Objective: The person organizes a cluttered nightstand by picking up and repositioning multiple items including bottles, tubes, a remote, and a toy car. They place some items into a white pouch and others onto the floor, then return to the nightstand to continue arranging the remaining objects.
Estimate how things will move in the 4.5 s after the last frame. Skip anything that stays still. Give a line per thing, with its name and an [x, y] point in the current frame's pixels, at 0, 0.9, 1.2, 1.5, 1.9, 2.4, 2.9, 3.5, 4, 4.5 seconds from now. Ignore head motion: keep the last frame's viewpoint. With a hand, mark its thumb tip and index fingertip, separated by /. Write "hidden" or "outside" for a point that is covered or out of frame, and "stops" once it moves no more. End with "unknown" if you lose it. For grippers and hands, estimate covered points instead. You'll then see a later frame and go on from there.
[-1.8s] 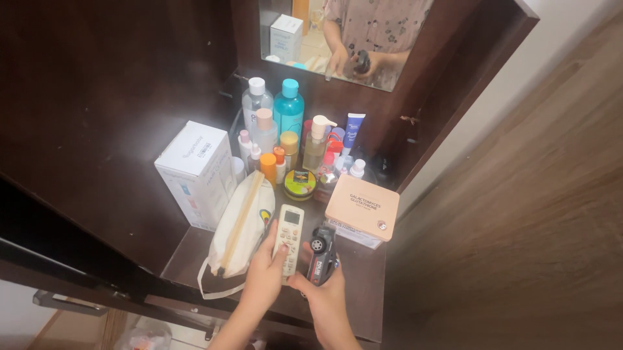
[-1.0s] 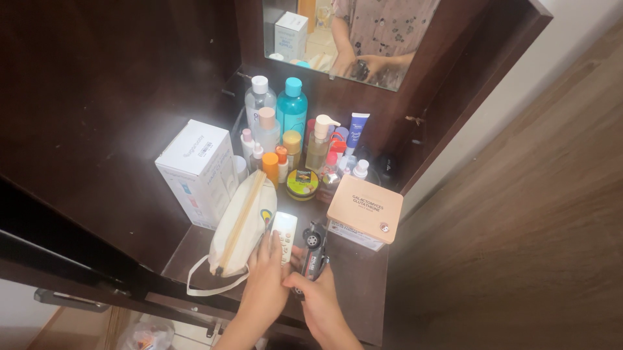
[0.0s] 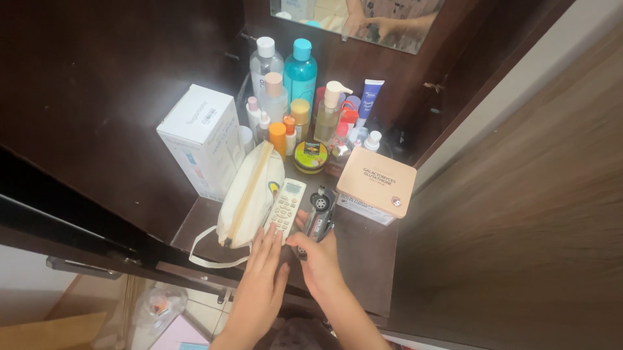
white remote control: [284, 211] [292, 219] [296, 222] [296, 222] [296, 222] [296, 222] [296, 222] [296, 222] hidden hidden
black toy police car: [318, 219] [325, 204] [309, 154] [309, 146] [316, 160] [280, 182] [84, 227] outside outside outside
left hand: [286, 267]/[277, 231] [307, 211]/[298, 174] [288, 176]/[279, 142] [292, 173]/[274, 133] [308, 198]/[281, 145] [277, 243]/[240, 169] [95, 309]/[39, 227] outside outside outside
right hand: [290, 240]/[298, 210] [324, 240]/[338, 188] [343, 207]/[370, 151] [351, 205]/[365, 165] [336, 192]/[325, 178] [306, 191]/[291, 178] [126, 230]/[122, 210] outside outside outside

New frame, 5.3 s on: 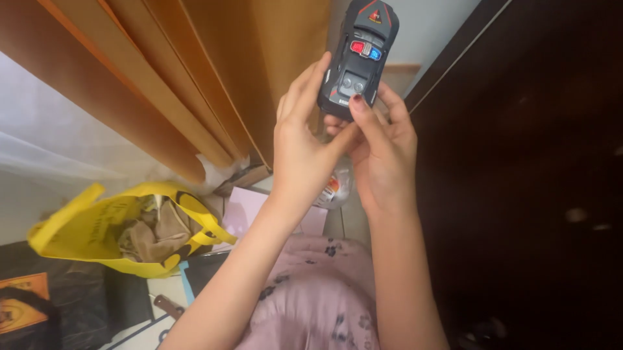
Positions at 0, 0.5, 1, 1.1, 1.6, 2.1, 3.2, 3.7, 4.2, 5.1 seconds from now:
black toy police car: [358, 58] [335, 128] [351, 134] [360, 138] [351, 152] [342, 158] [345, 190] [338, 187] [346, 178] [332, 177]
small clear plastic bag: [334, 187] [334, 187] [334, 187] [334, 187] [331, 188] [330, 187] [346, 181] [336, 180] [346, 175] [331, 177]
left hand: [357, 124]/[328, 56] [331, 183]/[311, 145] [338, 182]/[318, 146] [337, 177]/[319, 151] [328, 181]/[315, 164] [321, 174]/[301, 152] [323, 188]/[306, 161] [313, 192]/[297, 166] [329, 183]/[317, 157] [325, 175]/[311, 155]
right hand: [359, 100]/[368, 81] [331, 174]/[336, 150] [346, 164]/[350, 148] [355, 164]/[360, 149] [348, 173]/[357, 162] [344, 176]/[352, 165] [338, 195]/[338, 180] [333, 197]/[337, 191] [348, 190]/[341, 180] [378, 188]/[374, 181]

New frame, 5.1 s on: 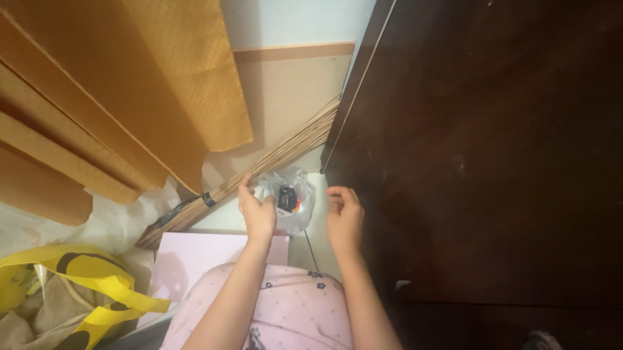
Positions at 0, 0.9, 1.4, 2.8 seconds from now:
left hand: [270, 198]/[248, 176] [228, 263]/[220, 242] [229, 276]/[230, 265] outside
right hand: [335, 201]/[329, 193] [345, 237]/[340, 226] [345, 239]/[337, 227] [325, 288]/[314, 252]

